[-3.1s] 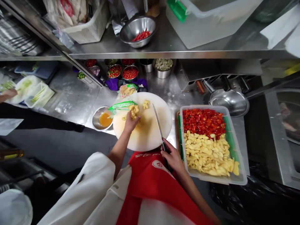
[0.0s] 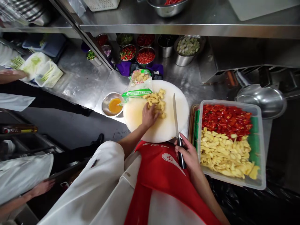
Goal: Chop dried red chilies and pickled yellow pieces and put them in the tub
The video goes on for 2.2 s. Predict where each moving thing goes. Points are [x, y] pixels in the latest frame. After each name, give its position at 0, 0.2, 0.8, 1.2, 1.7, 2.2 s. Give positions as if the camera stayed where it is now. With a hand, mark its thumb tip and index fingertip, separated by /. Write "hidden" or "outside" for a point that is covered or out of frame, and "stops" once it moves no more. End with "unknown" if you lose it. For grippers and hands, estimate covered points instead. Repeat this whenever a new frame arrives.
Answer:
steel cleaver with black handle: [177, 125] [177, 125] [180, 124] [185, 123] [152, 129] [161, 122]
knobby yellow pickled ginger piece: [152, 100] [152, 99] [155, 99] [156, 105] [118, 105] [127, 118]
left hand: [159, 111]/[153, 103] [153, 102]/[146, 95] [160, 109]/[161, 100] [156, 107]/[158, 100] [124, 109]/[119, 104] [141, 120]/[139, 115]
right hand: [176, 146]/[178, 132] [176, 146]/[179, 132] [178, 142]/[179, 136] [182, 144]/[184, 141] [165, 148]/[160, 138] [171, 140]/[173, 132]

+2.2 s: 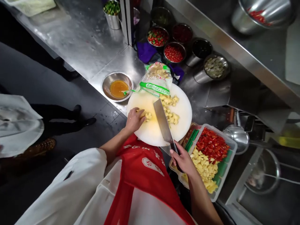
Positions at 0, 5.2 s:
steel cleaver with black handle: [165, 127] [149, 123]
knobby yellow pickled ginger piece: [146, 116] [149, 122]
left hand: [145, 117]/[145, 111] [145, 126]/[145, 123]
right hand: [171, 149]/[171, 140] [159, 142]/[155, 136]

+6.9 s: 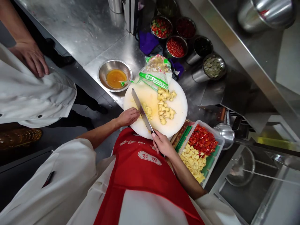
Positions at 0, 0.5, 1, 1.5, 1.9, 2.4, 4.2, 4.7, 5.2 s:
steel cleaver with black handle: [145, 116] [146, 120] [146, 121] [144, 120] [173, 114] [186, 127] hidden [151, 121] [147, 118]
knobby yellow pickled ginger piece: [147, 112] [147, 111] [147, 112] [147, 111] [153, 119] [155, 106] stops
knobby yellow pickled ginger piece: [163, 107] [163, 107] [163, 107] [163, 107] [163, 107] [166, 116] [144, 116] stops
left hand: [139, 117]/[141, 116] [138, 117]/[140, 117] [137, 117]/[140, 117] [137, 117]/[139, 117] [154, 110]/[158, 108] [159, 113]/[163, 110] [144, 118]/[145, 117] stops
right hand: [153, 135]/[149, 130] [154, 137]/[150, 133] [156, 140]/[151, 136] [151, 137]/[147, 138] [175, 138]/[167, 134] [184, 147]/[175, 147] unknown

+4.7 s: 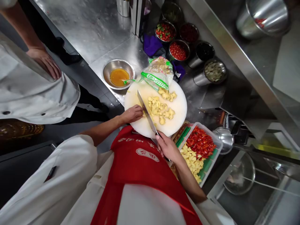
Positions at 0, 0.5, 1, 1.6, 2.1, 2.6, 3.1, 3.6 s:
steel cleaver with black handle: [150, 119] [146, 116] [147, 116] [148, 120] [143, 112] [143, 111] [149, 113] [148, 114]
right hand: [154, 135]/[151, 130] [152, 131]/[149, 129] [153, 133]/[149, 130] [155, 136]/[150, 133] [151, 130]/[147, 128] [150, 128]/[146, 128] [154, 131]/[151, 127] [153, 134]/[150, 131]

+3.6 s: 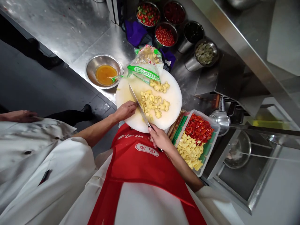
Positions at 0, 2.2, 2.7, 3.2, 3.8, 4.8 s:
steel cleaver with black handle: [142, 112] [150, 116] [145, 122] [141, 116] [141, 116] [152, 111]
right hand: [150, 132]/[147, 128] [155, 132]/[150, 129] [149, 136]/[147, 131] [148, 136]/[145, 133] [148, 136]/[145, 135] [157, 132]/[152, 133]

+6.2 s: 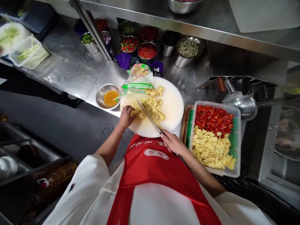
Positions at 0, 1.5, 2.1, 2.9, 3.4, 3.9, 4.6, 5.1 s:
steel cleaver with black handle: [153, 122] [143, 117] [147, 123] [147, 123] [143, 121] [142, 120] stops
knobby yellow pickled ginger piece: [135, 113] [141, 115] [141, 116] [140, 116] [139, 115] stops
left hand: [137, 114]/[136, 111] [138, 117]/[140, 118] [139, 118]/[140, 118] [138, 118]/[140, 119] [137, 119]/[139, 119] stops
right hand: [160, 134]/[157, 131] [153, 134]/[152, 134] [155, 137]/[154, 138] [155, 136]/[153, 135] [153, 136]/[152, 136] unknown

